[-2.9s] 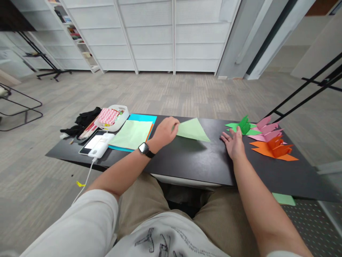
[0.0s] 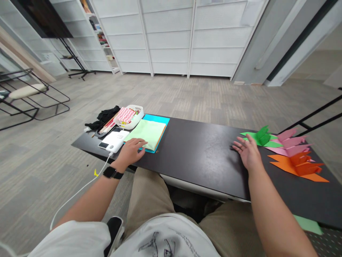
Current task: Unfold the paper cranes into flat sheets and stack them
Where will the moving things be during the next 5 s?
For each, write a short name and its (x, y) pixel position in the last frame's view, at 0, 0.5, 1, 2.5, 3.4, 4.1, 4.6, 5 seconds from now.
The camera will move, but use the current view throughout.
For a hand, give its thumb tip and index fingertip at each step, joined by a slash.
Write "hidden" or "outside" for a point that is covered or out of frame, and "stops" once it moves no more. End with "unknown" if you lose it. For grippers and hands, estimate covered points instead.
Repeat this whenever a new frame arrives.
green paper crane: (262, 139) (262, 139) (262, 139) (201, 142) (197, 143) (196, 141) (199, 142) (211, 129)
left hand: (144, 147)/(148, 144) (200, 133)/(204, 132) (200, 133)/(202, 133) (206, 138)/(203, 138) (207, 136)/(202, 138) (202, 130)/(198, 132) (201, 129)/(199, 129) (206, 135)/(207, 134)
right hand: (243, 141)/(245, 135) (248, 143)/(246, 140) (263, 140)/(274, 137) (209, 131)/(207, 134) (206, 135)/(206, 137) (200, 140)/(202, 143) (201, 140)/(204, 143) (213, 130)/(216, 135)

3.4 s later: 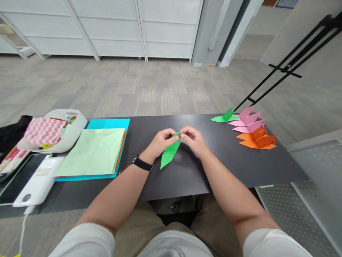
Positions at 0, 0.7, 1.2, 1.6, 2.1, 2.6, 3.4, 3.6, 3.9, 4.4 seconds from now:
green paper crane: (170, 149) (169, 146) (172, 147) (183, 128) (179, 131) (177, 131) (177, 132) (180, 131) (182, 129) (183, 135)
left hand: (180, 138)/(175, 140) (173, 131)/(169, 133) (172, 129)/(170, 128) (178, 137)/(180, 134) (177, 137)/(175, 130) (176, 133)/(172, 129) (177, 133)/(178, 131) (178, 137)/(183, 134) (178, 138)/(182, 133) (176, 138)/(180, 137)
right hand: (179, 136)/(179, 137) (174, 142)/(177, 144) (174, 141)/(179, 143) (186, 128)/(189, 131) (184, 127)/(184, 129) (179, 135)/(180, 133) (181, 133)/(180, 132) stops

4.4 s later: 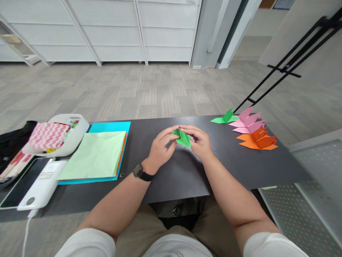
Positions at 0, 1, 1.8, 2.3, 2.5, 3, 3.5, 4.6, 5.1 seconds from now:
right hand: (182, 137)/(180, 132) (179, 138)/(181, 139) (179, 137)/(182, 139) (179, 137)/(181, 136) (180, 136)/(182, 136) (179, 139)/(181, 135) (182, 137)/(183, 129) (183, 140)/(182, 138) (183, 140)/(182, 138)

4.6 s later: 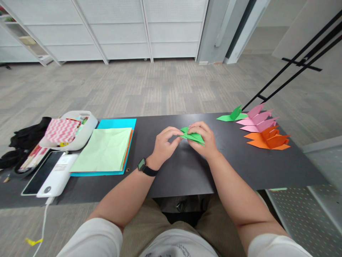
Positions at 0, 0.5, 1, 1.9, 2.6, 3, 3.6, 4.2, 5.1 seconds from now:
green paper crane: (192, 136) (190, 136) (190, 136) (182, 130) (186, 134) (176, 126) (181, 129) (180, 130) (190, 138)
left hand: (182, 137)/(183, 137) (183, 138)/(180, 134) (180, 138)/(179, 141) (182, 135)/(177, 136) (183, 138)/(180, 138) (176, 131)/(172, 133) (179, 134)/(176, 135) (180, 134)/(174, 135) (180, 141)/(183, 141)
right hand: (188, 137)/(187, 135) (188, 137)/(187, 135) (188, 134)/(189, 132) (187, 134)/(186, 133) (193, 134)/(188, 129) (186, 136)/(187, 134) (183, 135)/(186, 133) (186, 135)/(187, 135) (193, 131)/(189, 132)

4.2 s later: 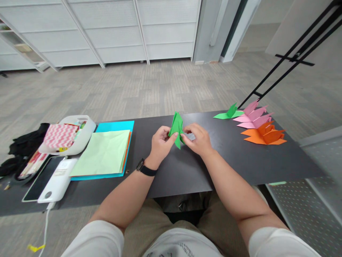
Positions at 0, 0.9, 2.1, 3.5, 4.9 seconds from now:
green paper crane: (177, 129) (188, 137) (182, 141) (180, 139) (173, 133)
left hand: (177, 133)/(172, 135) (178, 140)/(181, 141) (175, 139)/(178, 139) (179, 140)/(182, 139) (175, 130)/(174, 129)
right hand: (183, 134)/(184, 134) (190, 130)/(186, 131) (186, 135)/(180, 135) (184, 140)/(179, 129) (178, 140)/(179, 133)

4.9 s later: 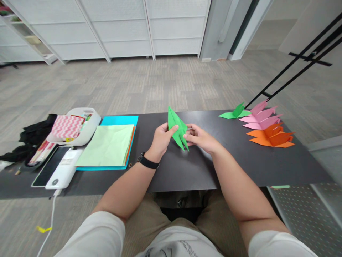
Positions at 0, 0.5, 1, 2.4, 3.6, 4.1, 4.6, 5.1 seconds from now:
green paper crane: (177, 129) (171, 122) (170, 121) (178, 128) (186, 127) stops
left hand: (180, 126)/(178, 126) (171, 121)/(170, 120) (169, 122)/(170, 120) (180, 128)/(178, 125) (180, 129)/(178, 126) (183, 132)/(180, 124) (183, 131)/(179, 126) (181, 131)/(180, 131)
right hand: (182, 137)/(183, 130) (181, 137)/(185, 130) (186, 132)/(184, 132) (182, 136)/(184, 120) (191, 127)/(191, 123) (188, 129)/(187, 123) (188, 131)/(184, 123) (188, 133)/(184, 122)

